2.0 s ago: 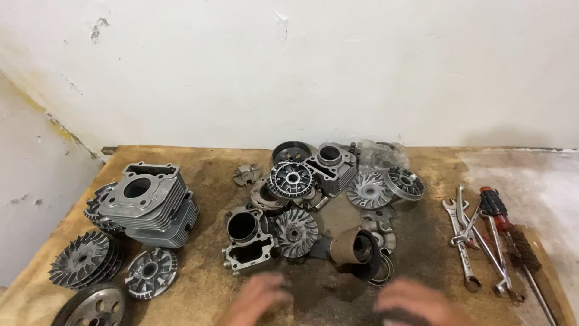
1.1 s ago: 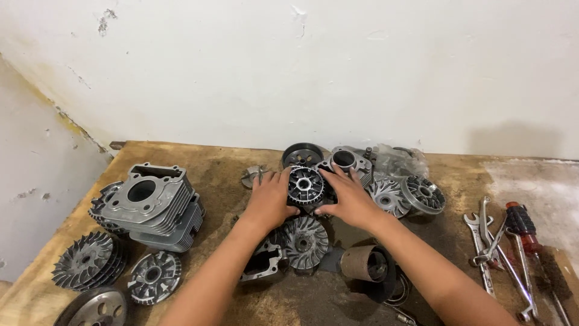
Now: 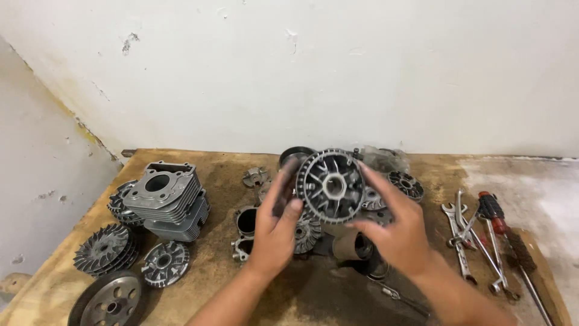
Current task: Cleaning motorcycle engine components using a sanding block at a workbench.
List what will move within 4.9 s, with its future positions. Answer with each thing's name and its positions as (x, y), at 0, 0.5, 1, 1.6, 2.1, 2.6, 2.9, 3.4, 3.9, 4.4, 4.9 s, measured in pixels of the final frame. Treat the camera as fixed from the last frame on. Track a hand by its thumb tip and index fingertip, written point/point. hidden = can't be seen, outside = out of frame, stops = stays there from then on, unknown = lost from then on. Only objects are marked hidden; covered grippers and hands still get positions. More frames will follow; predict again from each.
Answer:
toothed metal variator pulley: (333, 186) (323, 249) (313, 252) (321, 262) (321, 264) (318, 263) (317, 263) (316, 261) (316, 258) (312, 256) (313, 254)
brown sandpaper roll: (351, 246) hidden hidden (404, 231) (374, 243) (376, 238) (377, 247) (366, 263) (384, 244) (366, 260) (374, 239)
left hand: (297, 197)/(298, 158) (290, 234)/(324, 220) (278, 237)/(317, 227) (289, 241)/(334, 239) (289, 242)/(326, 246) (288, 241)/(326, 241) (286, 244)/(324, 240) (287, 248)/(318, 245) (283, 246)/(316, 238) (280, 250)/(306, 241) (282, 249)/(309, 235)
right hand: (346, 216)/(363, 167) (341, 280)/(348, 229) (353, 289)/(348, 278) (367, 276)/(361, 276) (347, 300)/(341, 294) (346, 285)/(340, 283) (351, 289)/(341, 279) (343, 304)/(333, 297) (354, 289)/(341, 278) (335, 304)/(329, 297) (350, 285)/(339, 271)

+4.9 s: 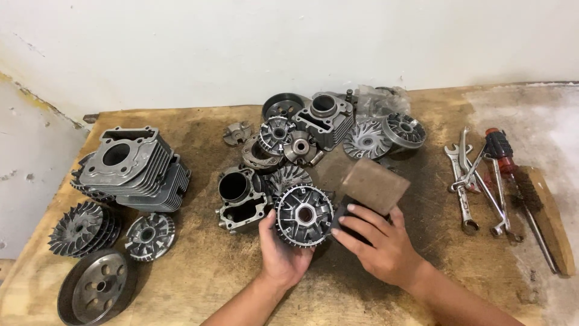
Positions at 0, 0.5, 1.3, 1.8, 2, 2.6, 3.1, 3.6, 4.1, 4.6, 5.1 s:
brown sandpaper roll: (374, 189) (369, 208) (378, 197) (373, 202) (386, 188) (373, 212) (374, 187) (374, 210) (378, 180) (367, 209) (359, 195)
right hand: (348, 241)/(335, 228) (336, 258)/(326, 246) (338, 236)/(327, 230) (336, 251)/(323, 244) (352, 230)/(332, 222) (339, 249)/(324, 240) (339, 237)/(325, 236) (338, 244)/(321, 238) (350, 222)/(326, 225) (333, 250)/(317, 244) (335, 248)/(320, 247)

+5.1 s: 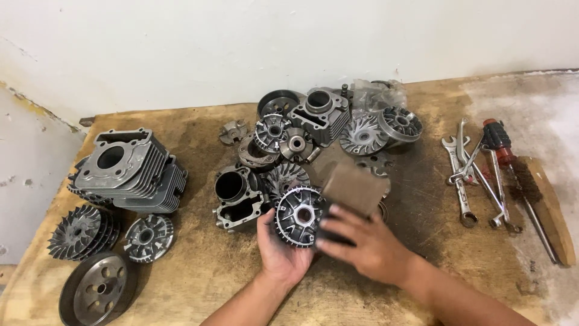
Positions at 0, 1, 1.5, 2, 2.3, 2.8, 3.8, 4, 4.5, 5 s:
brown sandpaper roll: (356, 190) (391, 170) (361, 192) (371, 196) (367, 195) (357, 202) (351, 200) (357, 191) (358, 192) (363, 188)
right hand: (333, 245)/(317, 244) (364, 221)/(347, 216) (335, 241)/(322, 234) (333, 247)/(322, 240) (338, 245)/(323, 238) (332, 254)/(316, 245) (341, 255)/(321, 244) (347, 238)/(323, 237) (340, 242)/(324, 234) (346, 236)/(325, 229)

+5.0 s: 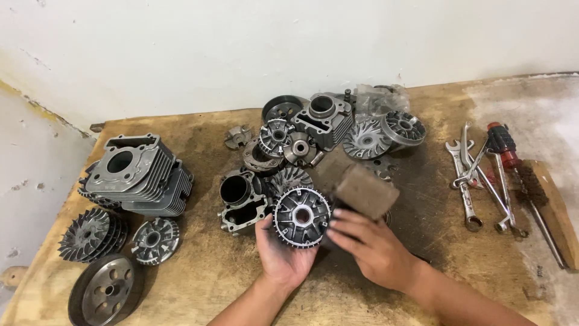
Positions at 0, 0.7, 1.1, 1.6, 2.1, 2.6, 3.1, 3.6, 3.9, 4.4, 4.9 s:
toothed metal variator pulley: (302, 216) (301, 214) (302, 212) (304, 219) (311, 223) (313, 227) (313, 222) (314, 220) (315, 221) (318, 221) (327, 235)
brown sandpaper roll: (365, 192) (361, 195) (352, 204) (360, 201) (364, 207) (372, 204) (374, 199) (366, 202) (362, 208) (394, 182) (386, 190)
left hand: (271, 215)/(301, 196) (269, 216)/(292, 193) (270, 218)/(292, 199) (269, 217)/(295, 197) (279, 219)/(308, 203) (282, 222)/(311, 205) (277, 216)/(310, 199) (281, 215)/(309, 201) (283, 216)/(314, 204) (285, 215)/(316, 197) (295, 217)/(330, 206)
right hand: (349, 239)/(327, 232) (340, 242)/(324, 233) (336, 256)/(321, 242) (342, 251)/(322, 236) (345, 259)/(324, 249) (354, 251)/(333, 244) (345, 252)/(333, 245) (354, 249)/(329, 248) (351, 259)/(330, 257) (372, 226)/(351, 220) (361, 236)/(344, 234)

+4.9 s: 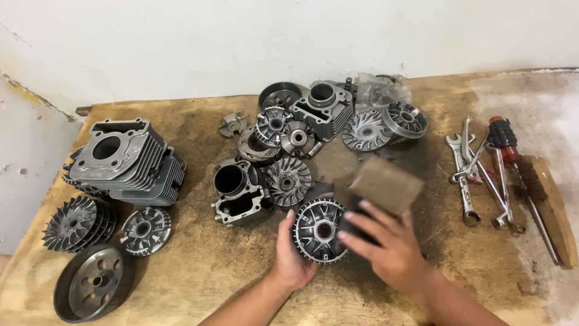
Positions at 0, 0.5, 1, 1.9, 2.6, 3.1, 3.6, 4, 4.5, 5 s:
toothed metal variator pulley: (323, 231) (323, 231) (323, 231) (342, 246) (341, 251) (342, 255) (330, 225) (313, 217) (309, 222) (309, 222)
brown sandpaper roll: (385, 187) (384, 194) (370, 208) (395, 180) (376, 191) (363, 201) (402, 181) (348, 226) (361, 198) (348, 217)
left hand: (290, 212)/(326, 201) (291, 210)/(326, 206) (291, 209)/(327, 210) (315, 219)/(350, 221) (318, 221)/(349, 227) (321, 225)/(348, 233) (294, 208)/(328, 192) (278, 208)/(297, 207) (278, 210)/(308, 196) (277, 208)/(309, 199)
right hand: (357, 232)/(341, 231) (361, 238)/(343, 232) (362, 258)/(338, 246) (369, 226)/(355, 221) (352, 245)/(333, 236) (349, 252)/(327, 252) (376, 228)/(357, 219) (336, 278)/(320, 265) (349, 256)/(331, 237) (340, 271)/(322, 261)

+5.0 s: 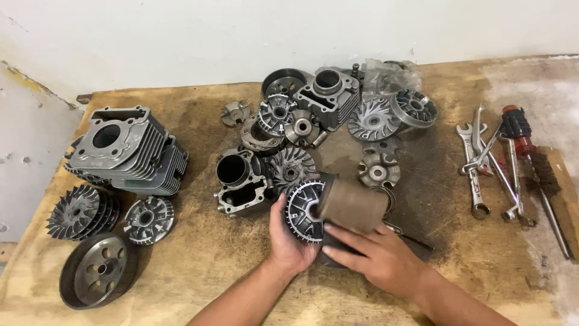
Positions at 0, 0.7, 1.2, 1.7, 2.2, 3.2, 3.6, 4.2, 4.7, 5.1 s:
toothed metal variator pulley: (314, 211) (318, 217) (323, 219) (325, 217) (327, 222) (324, 231) (322, 234) (324, 232) (337, 226) (336, 228)
brown sandpaper roll: (353, 206) (372, 200) (385, 180) (367, 186) (368, 205) (361, 207) (359, 211) (360, 209) (378, 186) (373, 198)
left hand: (281, 197)/(314, 188) (281, 198)/(318, 189) (290, 201)/(323, 192) (296, 205)/(325, 186) (304, 212)/(334, 187) (311, 210)/(350, 201) (311, 209)/(344, 212) (311, 205)/(347, 204) (309, 199)/(339, 203) (313, 207)/(340, 202)
right hand: (344, 260)/(326, 250) (357, 251)/(336, 243) (364, 235)/(347, 224) (349, 245)/(335, 222) (347, 260)/(334, 245) (344, 257)/(329, 248) (348, 257)/(332, 246) (351, 262)/(332, 245) (360, 232)/(343, 222) (350, 246)/(337, 234)

